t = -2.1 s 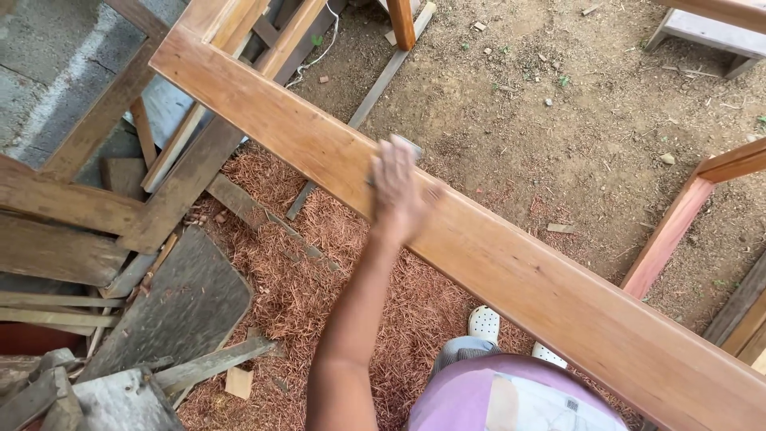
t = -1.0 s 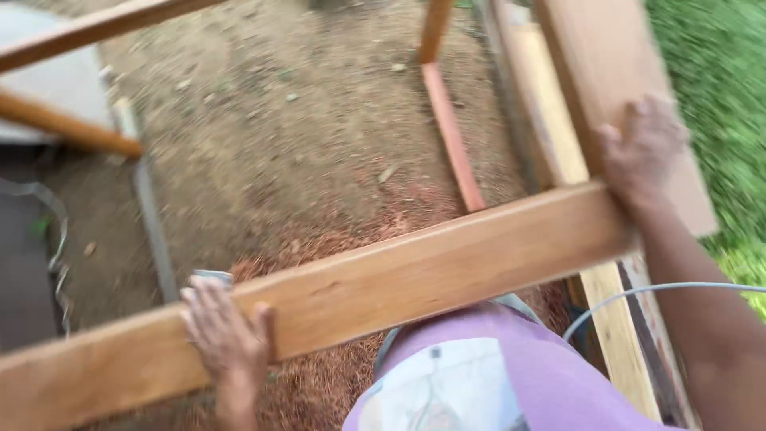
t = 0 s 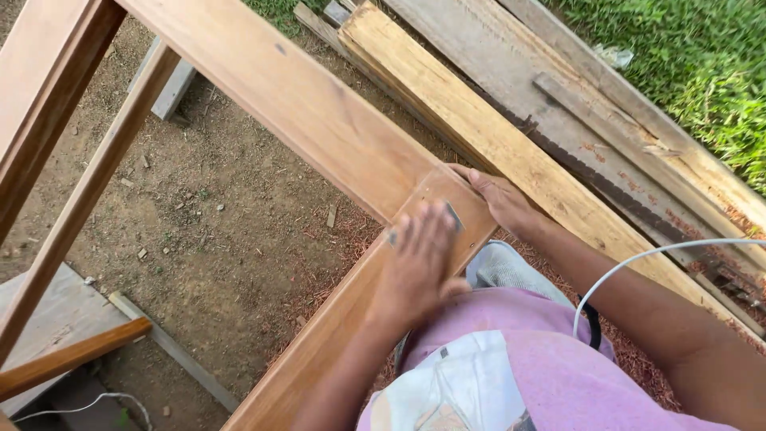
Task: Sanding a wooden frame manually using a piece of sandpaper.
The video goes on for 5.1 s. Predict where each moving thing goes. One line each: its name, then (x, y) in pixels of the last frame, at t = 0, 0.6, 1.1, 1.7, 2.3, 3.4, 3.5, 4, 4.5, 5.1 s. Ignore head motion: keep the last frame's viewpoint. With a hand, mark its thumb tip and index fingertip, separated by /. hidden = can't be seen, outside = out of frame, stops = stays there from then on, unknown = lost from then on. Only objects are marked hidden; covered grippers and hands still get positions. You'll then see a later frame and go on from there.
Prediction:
small gray piece of sandpaper: (424, 225) (450, 207) (425, 182) (393, 195) (405, 220) (309, 144) (342, 181) (336, 173) (366, 223) (326, 162)
left hand: (472, 280)/(441, 210) (495, 254)/(459, 187) (479, 231)/(435, 172) (454, 232)/(406, 179) (458, 241)/(409, 194) (339, 341)/(311, 335) (337, 342)/(308, 336) stops
right hand: (473, 171)/(447, 169) (486, 157)/(442, 180) (474, 160)/(439, 183) (459, 165)/(435, 176) (436, 215)/(408, 178) (338, 181)/(309, 148) (375, 217)/(338, 185) (370, 199)/(335, 178) (405, 257)/(362, 227) (358, 198)/(329, 163)

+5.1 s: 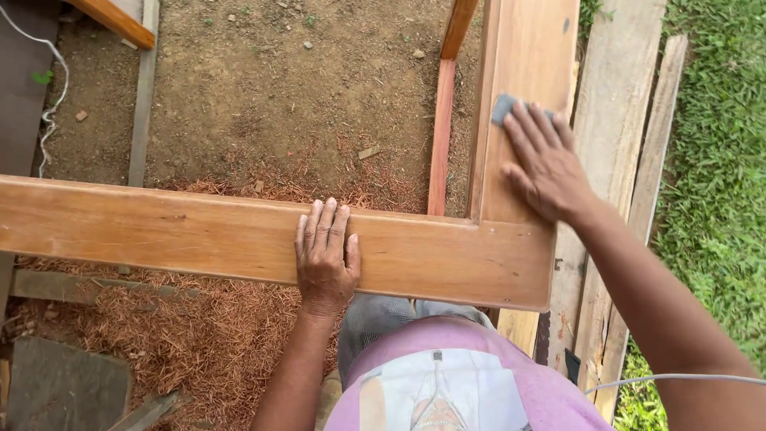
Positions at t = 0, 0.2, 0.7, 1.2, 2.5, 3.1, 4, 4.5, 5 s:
small gray piece of sandpaper: (517, 114) (518, 203) (536, 207) (513, 191) outside outside outside outside outside
left hand: (354, 236)/(344, 206) (355, 232)/(342, 201) (368, 231)/(352, 196) (392, 237)/(368, 209) (415, 252)/(401, 270) (445, 282)/(401, 291) (449, 339)/(418, 344) (491, 325)/(456, 328) (471, 327)/(439, 336)
right hand: (504, 166)/(512, 115) (508, 259)/(511, 203) (525, 253)/(527, 206) (516, 253)/(503, 196) (510, 40)/outside outside (545, 6)/outside outside outside

